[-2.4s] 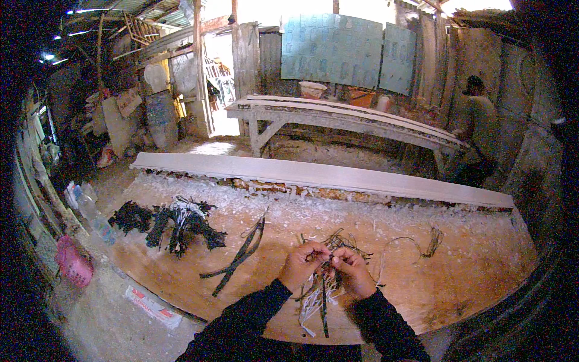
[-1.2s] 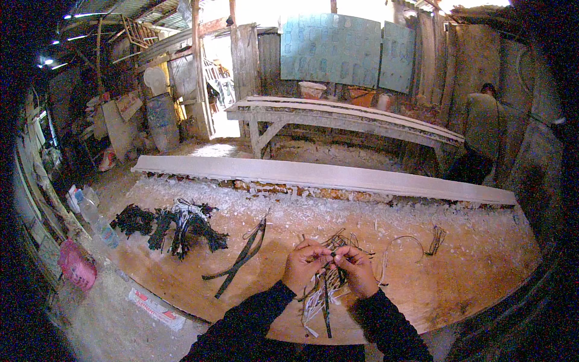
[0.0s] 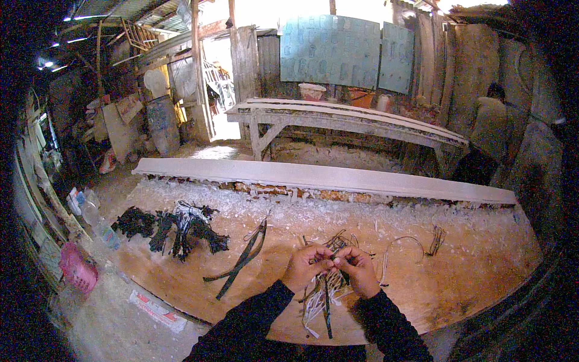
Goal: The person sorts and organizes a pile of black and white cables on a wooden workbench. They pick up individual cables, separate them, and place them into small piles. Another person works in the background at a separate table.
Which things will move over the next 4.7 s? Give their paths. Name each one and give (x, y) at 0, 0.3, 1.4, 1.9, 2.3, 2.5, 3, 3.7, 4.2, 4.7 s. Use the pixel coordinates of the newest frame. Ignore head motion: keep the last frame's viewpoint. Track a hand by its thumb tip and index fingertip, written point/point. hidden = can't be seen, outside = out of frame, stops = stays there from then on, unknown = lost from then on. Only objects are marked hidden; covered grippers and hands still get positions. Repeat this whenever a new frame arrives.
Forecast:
left hand: (331, 262)/(331, 256) (333, 262)/(334, 258) (328, 262)/(329, 258) (327, 259)/(328, 259) (326, 256)/(327, 256) (324, 258)/(324, 256) (322, 257)/(323, 253) (318, 252)/(318, 245) (328, 260)/(328, 256) (320, 257)/(319, 254)

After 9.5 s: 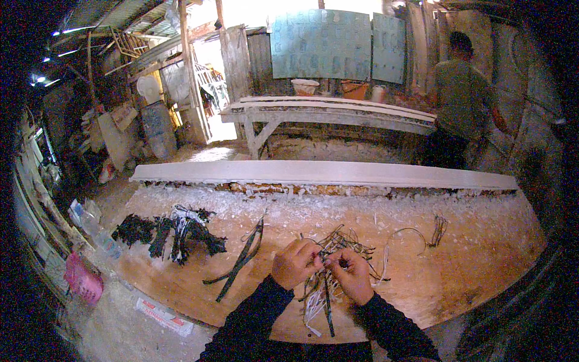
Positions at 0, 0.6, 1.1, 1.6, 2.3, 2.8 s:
left hand: (315, 256)/(315, 249) (322, 256)/(318, 253) (327, 258)/(325, 254) (321, 255)/(323, 254) (321, 250)/(324, 245) (335, 269)/(334, 246)

